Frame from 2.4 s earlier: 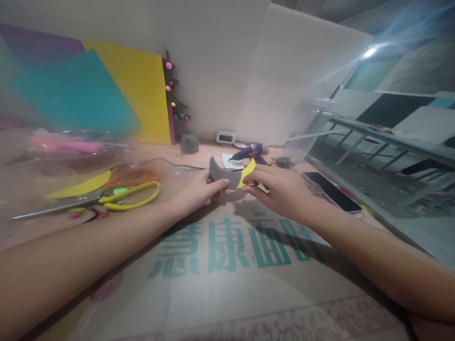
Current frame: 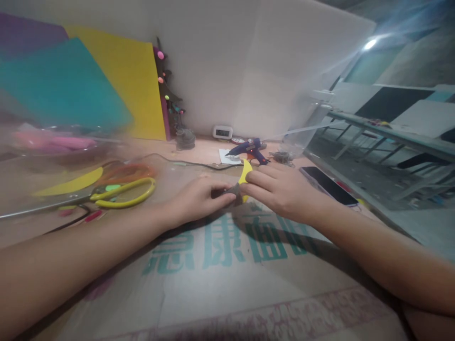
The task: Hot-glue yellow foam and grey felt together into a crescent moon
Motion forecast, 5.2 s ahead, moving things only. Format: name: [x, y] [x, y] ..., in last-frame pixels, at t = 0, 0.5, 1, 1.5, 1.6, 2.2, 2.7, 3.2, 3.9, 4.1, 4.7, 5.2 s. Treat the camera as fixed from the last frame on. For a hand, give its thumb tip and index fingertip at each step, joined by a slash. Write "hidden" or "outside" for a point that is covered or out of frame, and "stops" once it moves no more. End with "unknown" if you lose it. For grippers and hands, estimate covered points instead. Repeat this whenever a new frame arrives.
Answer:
yellow and grey crescent moon: [240, 184] [238, 176] [234, 174] [247, 202] [248, 202] [251, 206] [227, 166] [225, 163] [249, 205] [250, 214] [254, 219] [254, 206]
thin grey twine piece: hidden [247, 187] [237, 192] [249, 189] [249, 192] [253, 184] [249, 191] [239, 180] [248, 198] [250, 199] [253, 191] [249, 188]
left hand: [234, 196]/[229, 203] [234, 188]/[230, 197] [232, 179]/[229, 186] [240, 206]/[237, 211] [241, 206]/[237, 212] [241, 210]/[240, 213] [228, 174]/[226, 180] [228, 172]/[224, 178] [241, 211]/[230, 221] [243, 218]/[237, 226] [245, 228]/[242, 230] [243, 215]/[246, 219]
right hand: [249, 189]/[246, 192] [250, 190]/[246, 192] [238, 208]/[242, 211] [258, 186]/[255, 190] [260, 183]/[254, 187] [257, 172]/[254, 176] [259, 207]/[267, 207] [244, 184]/[239, 188] [257, 195]/[254, 200] [261, 185]/[256, 192] [255, 178]/[252, 181] [250, 173]/[245, 173]

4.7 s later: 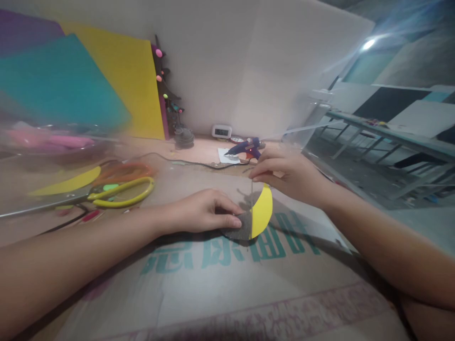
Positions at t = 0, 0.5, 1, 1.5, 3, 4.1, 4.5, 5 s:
yellow and grey crescent moon: [252, 218] [252, 205] [231, 166] [230, 167] [229, 166] [231, 173] stops
thin grey twine piece: [252, 190] [248, 187] [245, 179] [245, 179] [246, 177] [243, 183] stops
left hand: [243, 227]/[241, 230] [242, 214]/[245, 218] [232, 178]/[228, 184] [231, 179]/[227, 185] [230, 177]/[226, 183] [225, 169]/[220, 180] [222, 166]/[219, 179] [225, 172]/[220, 177]
right hand: [254, 177]/[250, 180] [248, 173]/[244, 173] [254, 182]/[256, 181] [253, 182]/[254, 183] [249, 171]/[248, 178] [238, 182]/[242, 187] [238, 183]/[241, 187] [240, 179]/[244, 184]

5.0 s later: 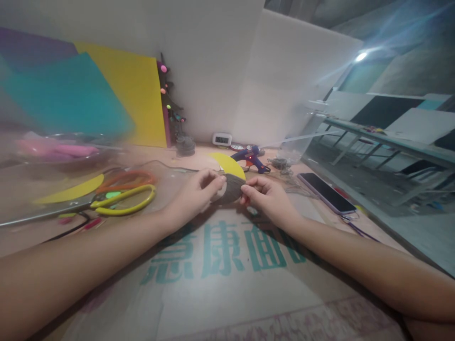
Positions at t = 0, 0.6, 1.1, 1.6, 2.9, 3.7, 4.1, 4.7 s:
left hand: [225, 180]/[220, 185] [229, 188]/[223, 195] [230, 190]/[227, 195] [231, 191]/[226, 196] stops
right hand: [240, 187]/[244, 192] [252, 183]/[256, 180] [251, 188]/[254, 187] [251, 189]/[254, 189] [254, 189]/[253, 192] [250, 178]/[246, 189] [241, 188]/[240, 191] [251, 173]/[254, 186]

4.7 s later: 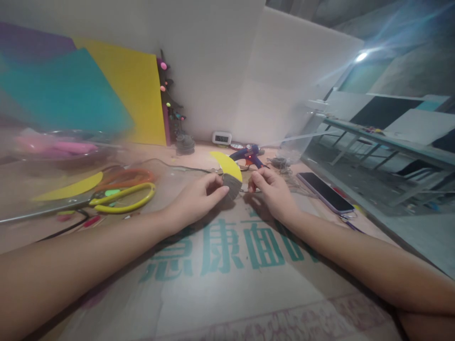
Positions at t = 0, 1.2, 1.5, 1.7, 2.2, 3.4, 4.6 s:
yellow and grey crescent moon: [231, 176] [232, 177] [232, 177] [233, 177] [241, 189] [240, 178] [229, 192]
left hand: [228, 189]/[223, 193] [229, 190]/[223, 195] [229, 190]/[223, 196] [229, 190]/[223, 196] [231, 197]/[235, 202] [226, 179]/[223, 180] [222, 182]/[229, 183]
right hand: [251, 172]/[254, 185] [249, 183]/[246, 184] [244, 179]/[246, 184] [247, 177]/[249, 186] [244, 181]/[245, 189] [244, 181]/[241, 185] [239, 188]/[242, 194]

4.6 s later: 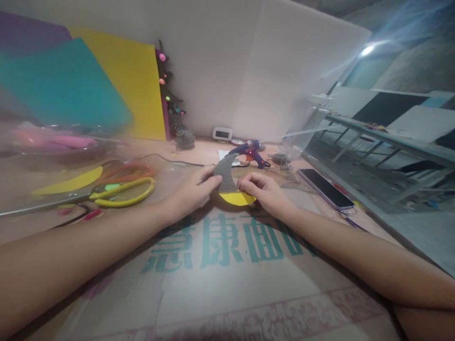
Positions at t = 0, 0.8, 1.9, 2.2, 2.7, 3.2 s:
yellow and grey crescent moon: [229, 188] [228, 182] [224, 173] stops
dark blue hot glue gun: [249, 150] [249, 150] [249, 150] [249, 150] [247, 146] [274, 144]
thin grey twine piece: [237, 185] hidden [248, 190] stops
left hand: [222, 177]/[229, 178] [230, 183]/[231, 185] [223, 172]/[224, 173] stops
right hand: [239, 183]/[242, 189] [237, 186]/[238, 195] [262, 158]/[268, 170] [262, 162]/[262, 154] [246, 158]/[250, 159] [264, 157]/[262, 160]

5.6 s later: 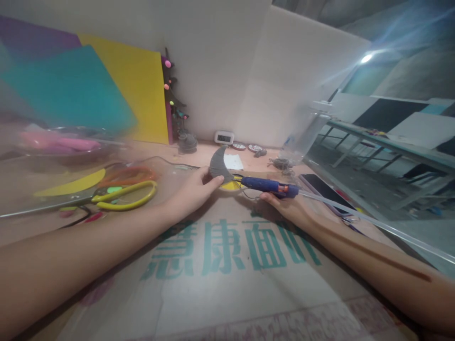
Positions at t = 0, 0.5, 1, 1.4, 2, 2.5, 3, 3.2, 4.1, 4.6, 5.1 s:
yellow and grey crescent moon: [223, 177] [224, 177] [225, 178] [226, 179] [226, 181] [226, 180] [222, 175] [222, 174] [233, 188] [234, 191] [235, 194]
dark blue hot glue gun: hidden [273, 187] [272, 183] [290, 158] [249, 153] stops
thin grey twine piece: [249, 196] [249, 196] [249, 196] [249, 196] [249, 196] [249, 196] [249, 196] [246, 184] [249, 183] [252, 191] [246, 189]
left hand: [225, 177]/[226, 173] [225, 178]/[227, 172] [226, 178]/[228, 173] [226, 179]/[227, 177] [226, 179]/[228, 177] [227, 179]/[227, 178] [223, 173]/[225, 172] [222, 173]/[224, 172] [232, 185]/[234, 189] [232, 188]/[239, 184] [234, 190]/[236, 191]

